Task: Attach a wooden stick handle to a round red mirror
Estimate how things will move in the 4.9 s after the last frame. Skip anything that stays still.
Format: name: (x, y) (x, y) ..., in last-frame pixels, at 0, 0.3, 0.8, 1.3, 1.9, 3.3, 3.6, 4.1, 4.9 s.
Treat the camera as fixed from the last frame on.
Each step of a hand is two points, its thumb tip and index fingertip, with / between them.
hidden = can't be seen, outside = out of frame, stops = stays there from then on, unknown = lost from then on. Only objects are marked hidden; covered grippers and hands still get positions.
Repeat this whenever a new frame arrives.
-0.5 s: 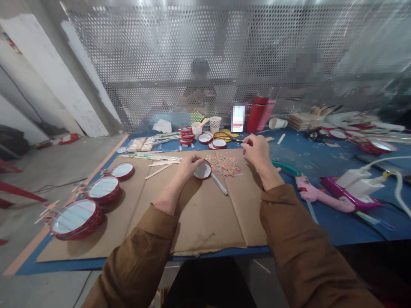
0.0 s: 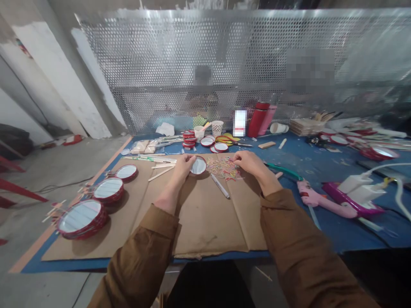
small round red mirror: (198, 166) (201, 169) (203, 170) (204, 169) (205, 169) (205, 170) (200, 166) (198, 163) (194, 156)
left hand: (197, 156)/(197, 158) (201, 159)/(201, 161) (203, 160)/(203, 161) (204, 160)/(205, 161) (203, 160)/(204, 162) (204, 161)/(207, 163) (196, 158)/(200, 160) (192, 154)/(195, 155) (188, 149)/(190, 148)
right hand: (238, 162)/(234, 164) (237, 170)/(241, 174) (230, 159)/(230, 162) (234, 168)/(238, 172) (235, 171)/(237, 174) (212, 155)/(218, 157) (206, 166)/(208, 167) (200, 169)/(204, 170) (202, 166)/(208, 165)

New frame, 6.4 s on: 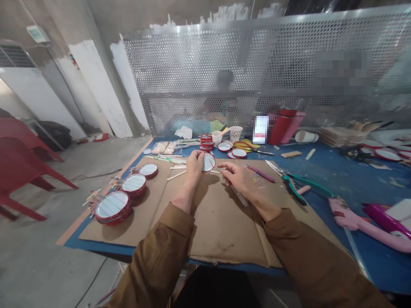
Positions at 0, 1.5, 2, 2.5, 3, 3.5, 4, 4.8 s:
small round red mirror: (208, 162) (220, 167) (221, 167) (221, 166) (228, 162) (228, 162) (228, 162) (222, 170)
left hand: (203, 154)/(206, 154) (214, 160)/(219, 158) (215, 161)/(220, 157) (215, 157)/(218, 157) (222, 168)/(224, 153) (222, 171)/(226, 154) (218, 171)/(224, 154) (222, 163)/(221, 164)
right hand: (221, 169)/(217, 168) (223, 167)/(227, 170) (225, 166)/(229, 168) (225, 165)/(229, 167) (231, 161)/(237, 164) (232, 160)/(237, 164) (231, 161)/(236, 164) (226, 164)/(233, 170)

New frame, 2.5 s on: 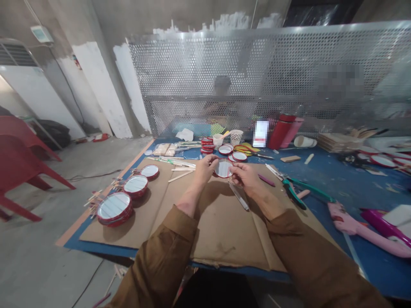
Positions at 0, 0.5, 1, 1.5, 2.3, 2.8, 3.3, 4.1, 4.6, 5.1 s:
small round red mirror: (223, 169) (230, 165) (230, 165) (230, 165) (224, 173) (206, 161) (208, 169) (188, 173) (186, 176) (186, 176)
white craft knife: (240, 198) (240, 198) (240, 198) (240, 198) (240, 198) (240, 197) (232, 169) (221, 165) (236, 173) (253, 171)
short wooden stick: hidden hidden hidden hidden hidden hidden hidden hidden (215, 172) (229, 183)
left hand: (217, 160)/(220, 160) (223, 171)/(226, 156) (223, 174)/(227, 157) (219, 173)/(225, 156) (223, 166)/(222, 167) (202, 156)/(202, 158) (206, 159)/(207, 163) (185, 163)/(185, 165) (223, 167)/(221, 171) (237, 173)/(234, 182)
right hand: (226, 168)/(230, 170) (233, 164)/(238, 167) (234, 163)/(238, 167) (233, 164)/(237, 167) (228, 167)/(234, 173) (232, 192)/(241, 193) (227, 170)/(228, 173) (224, 167)/(225, 167) (227, 177)/(229, 172) (249, 155)/(253, 153)

